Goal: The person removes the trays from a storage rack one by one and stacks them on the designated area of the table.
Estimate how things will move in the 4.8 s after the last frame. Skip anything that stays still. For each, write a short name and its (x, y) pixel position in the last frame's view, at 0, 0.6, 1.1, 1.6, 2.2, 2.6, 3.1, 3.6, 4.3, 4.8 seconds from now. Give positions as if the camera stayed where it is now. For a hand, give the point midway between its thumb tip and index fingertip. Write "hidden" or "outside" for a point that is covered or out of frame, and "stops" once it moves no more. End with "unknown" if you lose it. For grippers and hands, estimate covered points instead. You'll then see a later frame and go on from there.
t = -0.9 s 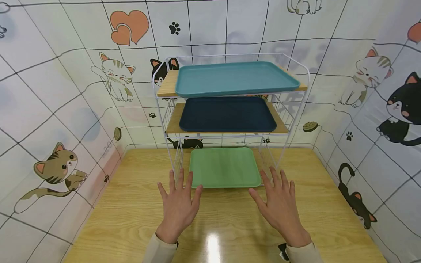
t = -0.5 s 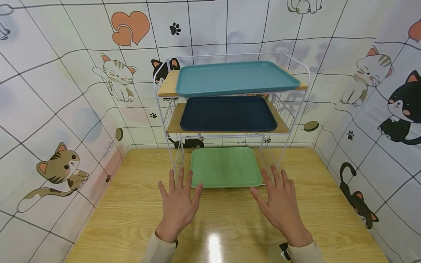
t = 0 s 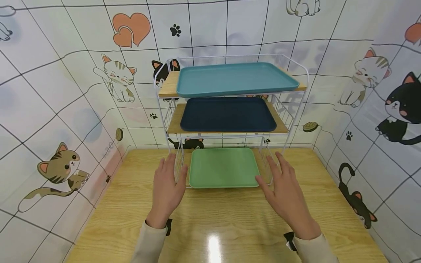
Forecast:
teal plastic tray: (234, 79) (234, 79) (234, 79) (234, 79) (233, 79) (234, 79) (233, 80) (236, 80) (240, 81) (241, 87)
left hand: (182, 160) (167, 140) (169, 130) stops
right hand: (265, 167) (275, 128) (296, 96) (301, 80) (294, 75) (294, 75) (294, 77) (298, 76) (311, 80) (321, 91)

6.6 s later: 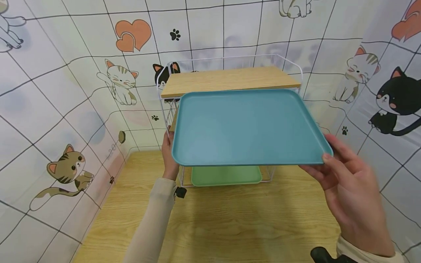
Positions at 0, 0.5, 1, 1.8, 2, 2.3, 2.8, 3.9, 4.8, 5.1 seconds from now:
teal plastic tray: (247, 127) (249, 138) (253, 148) (247, 162) (246, 164) (245, 167) (244, 174) (242, 188) (240, 197) (239, 200)
right hand: (325, 143) (325, 154) (325, 167) (313, 182) (311, 184) (309, 187) (304, 193) (295, 205) (290, 214) (288, 217)

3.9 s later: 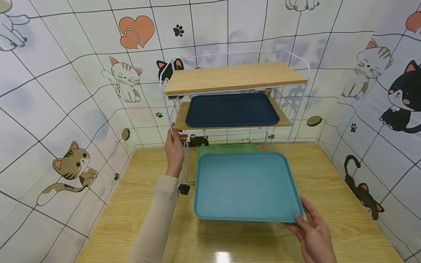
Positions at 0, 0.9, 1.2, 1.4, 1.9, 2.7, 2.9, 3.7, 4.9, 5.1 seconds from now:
teal plastic tray: (246, 186) (244, 195) (243, 198) (244, 200) (243, 204) (243, 211) (243, 213) (244, 217) (240, 215) (240, 214)
right hand: (301, 204) (295, 213) (294, 216) (293, 219) (292, 222) (292, 229) (291, 229) (290, 234) (288, 228) (289, 228)

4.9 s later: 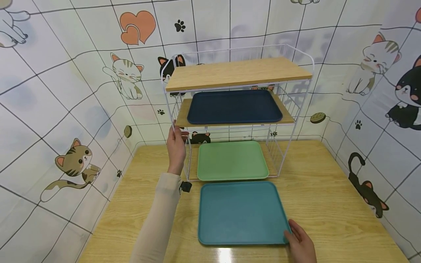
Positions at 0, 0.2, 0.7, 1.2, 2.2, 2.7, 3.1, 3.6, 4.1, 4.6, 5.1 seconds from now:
right hand: (291, 226) (291, 226) (293, 223) (294, 200) (300, 134) (298, 111) (292, 104) (286, 106) (282, 109) (282, 111) (282, 113)

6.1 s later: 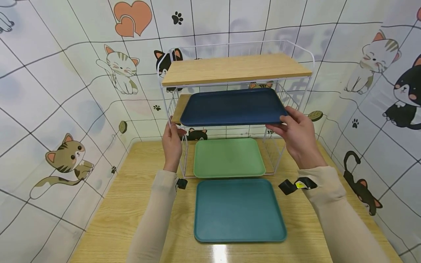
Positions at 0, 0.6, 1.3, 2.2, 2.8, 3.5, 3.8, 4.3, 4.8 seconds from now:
navy blue plastic tray: (234, 107) (237, 107) (239, 110) (240, 120) (242, 131) (245, 143) (247, 148) (248, 156) (249, 162)
right hand: (288, 110) (294, 111) (300, 116) (306, 130) (306, 144) (310, 160) (312, 166) (313, 174) (312, 182)

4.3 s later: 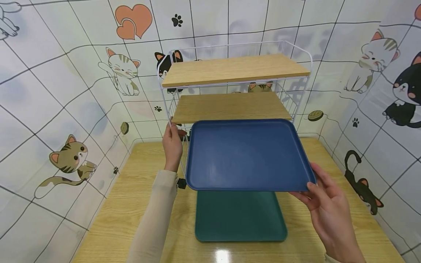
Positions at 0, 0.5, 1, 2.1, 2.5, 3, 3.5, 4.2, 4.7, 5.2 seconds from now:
navy blue plastic tray: (247, 155) (248, 162) (248, 170) (243, 189) (245, 195) (246, 199) (245, 202) (243, 206) (243, 209) (241, 209)
right hand: (312, 173) (311, 181) (309, 188) (296, 204) (297, 211) (296, 215) (293, 218) (290, 221) (290, 225) (289, 225)

